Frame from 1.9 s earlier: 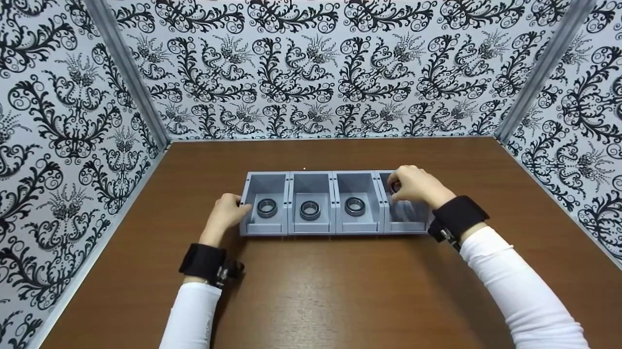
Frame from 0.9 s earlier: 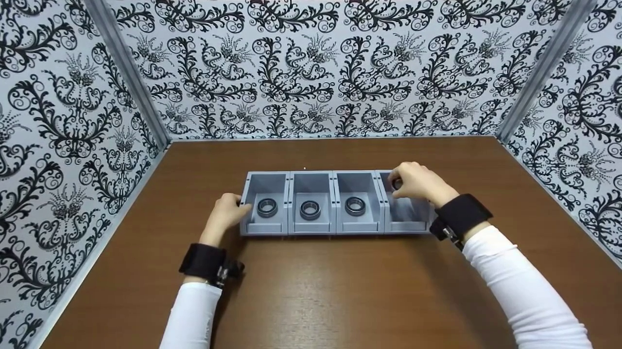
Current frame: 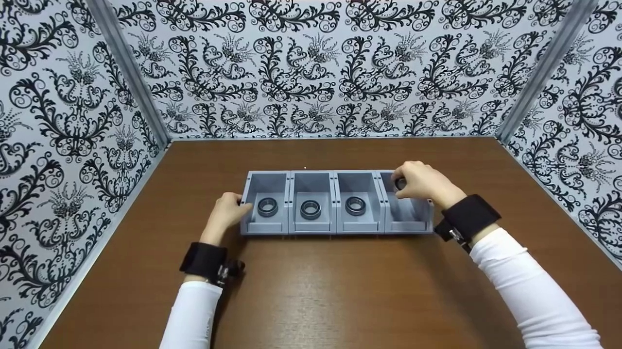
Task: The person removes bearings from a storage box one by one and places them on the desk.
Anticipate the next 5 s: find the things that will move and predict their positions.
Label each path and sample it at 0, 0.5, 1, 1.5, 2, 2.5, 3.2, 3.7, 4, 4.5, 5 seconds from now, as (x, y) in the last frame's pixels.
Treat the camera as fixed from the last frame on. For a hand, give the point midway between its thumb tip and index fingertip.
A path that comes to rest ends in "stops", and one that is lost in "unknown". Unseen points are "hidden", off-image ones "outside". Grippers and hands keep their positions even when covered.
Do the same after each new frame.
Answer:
black and steel ball bearing: (401, 183) (404, 185) (406, 188) (409, 191) (409, 198) (412, 205) (414, 215) (415, 223) (416, 228) (419, 238) (421, 248)
right hand: (396, 192) (400, 193) (402, 197) (403, 198) (405, 204) (407, 210) (409, 222) (409, 230) (410, 235) (412, 245) (414, 257)

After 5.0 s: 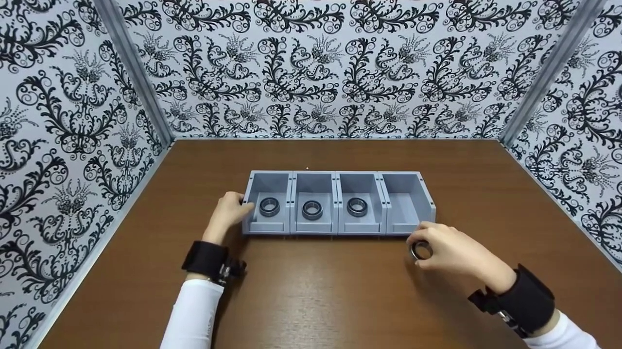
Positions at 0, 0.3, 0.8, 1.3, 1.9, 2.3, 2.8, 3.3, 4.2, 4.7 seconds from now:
black and steel ball bearing: (422, 250) (421, 257) (421, 264) (419, 271) (419, 277) stops
right hand: (415, 259) (414, 267) (412, 272) (413, 280) stops

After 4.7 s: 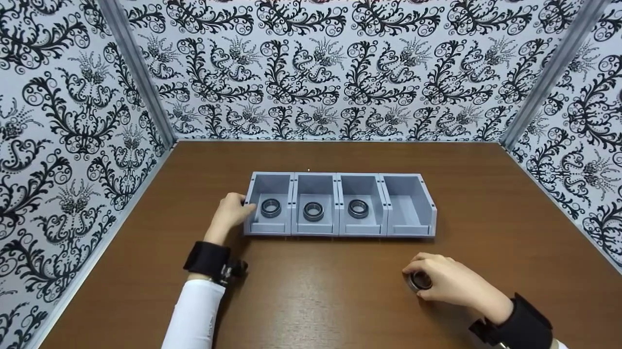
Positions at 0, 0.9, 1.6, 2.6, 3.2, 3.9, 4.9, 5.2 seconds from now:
right hand: (413, 286) (413, 267) (410, 247) (394, 224) (376, 213) (363, 207) (353, 203) (353, 204)

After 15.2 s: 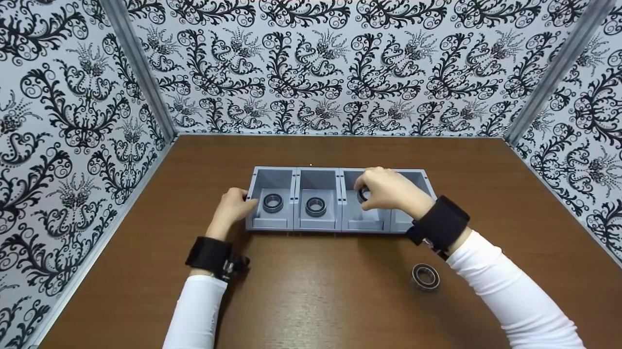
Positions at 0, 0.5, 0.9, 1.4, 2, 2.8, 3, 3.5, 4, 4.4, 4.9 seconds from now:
black and steel ball bearing: (366, 195) (365, 202) (364, 208) (365, 216) (366, 225) (367, 235) (368, 239) (369, 246) (368, 252) (368, 257) (368, 264)
right hand: (362, 202) (361, 209) (359, 214) (361, 221) (363, 230) (364, 243) (364, 246) (365, 254) (366, 260) (366, 266) (366, 273)

